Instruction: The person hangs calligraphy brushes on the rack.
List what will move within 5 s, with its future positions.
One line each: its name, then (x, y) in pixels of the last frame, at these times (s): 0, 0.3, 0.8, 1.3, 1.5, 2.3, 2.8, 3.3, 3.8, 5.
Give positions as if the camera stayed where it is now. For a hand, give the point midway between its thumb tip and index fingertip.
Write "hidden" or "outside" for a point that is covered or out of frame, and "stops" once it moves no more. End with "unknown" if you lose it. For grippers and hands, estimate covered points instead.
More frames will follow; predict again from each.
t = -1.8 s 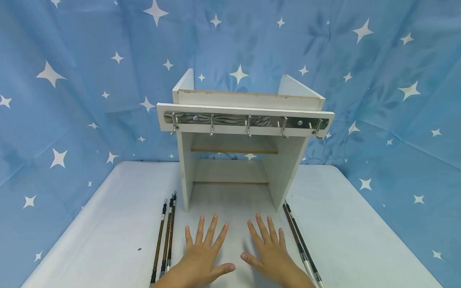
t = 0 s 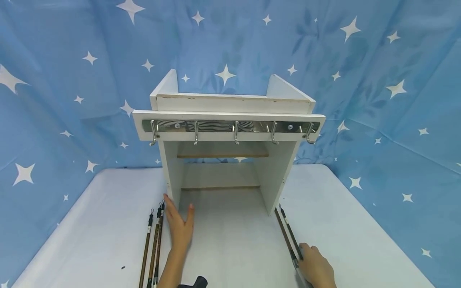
black calligraphy brush: (296, 245) (305, 236) (313, 199) (303, 200) (303, 199) (302, 199) (301, 199) (301, 200) (304, 200) (300, 198)
right hand: (304, 256) (311, 245) (315, 219) (308, 215) (308, 213) (307, 211) (307, 211) (308, 210) (311, 209) (307, 211)

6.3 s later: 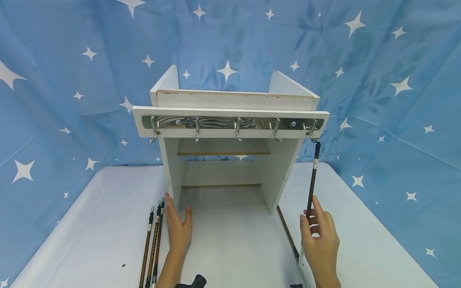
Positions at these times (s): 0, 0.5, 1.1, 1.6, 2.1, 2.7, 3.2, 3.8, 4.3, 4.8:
black calligraphy brush: (310, 198) (308, 197) (305, 197) (303, 197) (301, 196) (300, 195) (296, 177) stops
reddish-brown calligraphy brush: (290, 238) (290, 238) (290, 238) (290, 238) (290, 238) (290, 238) (290, 238) (290, 238) (293, 239) (296, 227)
right hand: (313, 208) (310, 208) (307, 209) (306, 210) (303, 210) (302, 212) (300, 214) (298, 235) (300, 246) (303, 240)

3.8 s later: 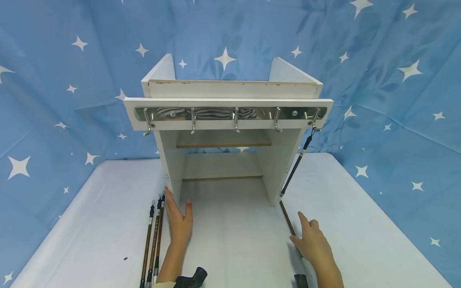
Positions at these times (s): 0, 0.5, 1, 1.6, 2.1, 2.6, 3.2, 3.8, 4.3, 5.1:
reddish-brown calligraphy brush: (292, 231) (294, 232) (297, 221) (305, 199) (316, 184) (309, 185) (296, 188) (288, 187) (283, 187) (283, 187)
right hand: (300, 228) (301, 239) (305, 232) (308, 218) (313, 207) (304, 209) (298, 212) (294, 213) (292, 213) (289, 214)

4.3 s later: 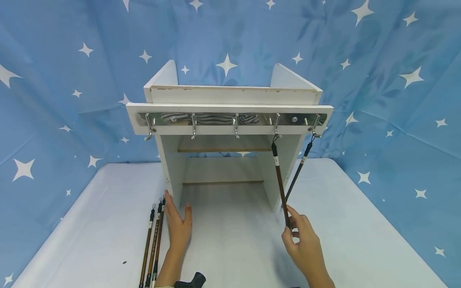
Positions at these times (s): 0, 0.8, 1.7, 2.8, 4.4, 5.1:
reddish-brown calligraphy brush: (282, 193) (282, 193) (276, 194) (263, 180) stops
right hand: (292, 219) (289, 220) (282, 221) (284, 217) (279, 193) (274, 197)

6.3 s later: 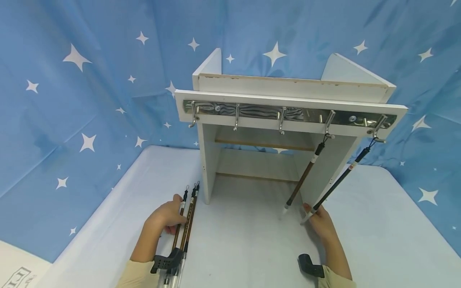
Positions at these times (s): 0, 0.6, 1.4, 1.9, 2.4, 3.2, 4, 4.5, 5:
brown calligraphy brush with black ends: (179, 226) (172, 206) (176, 179) (175, 182) (175, 184) (194, 172) (199, 168) stops
left hand: (187, 211) (176, 179) (182, 167) (182, 166) (183, 165) (197, 161) (201, 164) (202, 166) (203, 174)

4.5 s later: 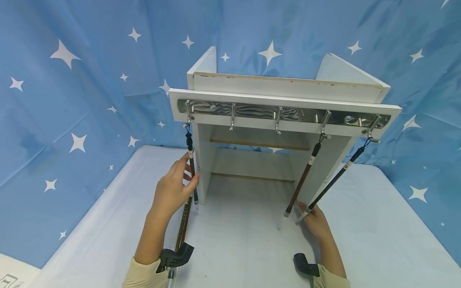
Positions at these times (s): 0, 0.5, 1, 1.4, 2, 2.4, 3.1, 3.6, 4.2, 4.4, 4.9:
brown calligraphy brush with inscribed shaft: (181, 226) (181, 226) (181, 226) (181, 226) (181, 226) (182, 226) (179, 224) (176, 202) (186, 191) (191, 185) (193, 182)
left hand: (197, 166) (198, 175) (197, 188) (197, 193) (196, 199) (192, 204) (187, 196) (184, 170) (192, 168) (205, 173) (211, 171)

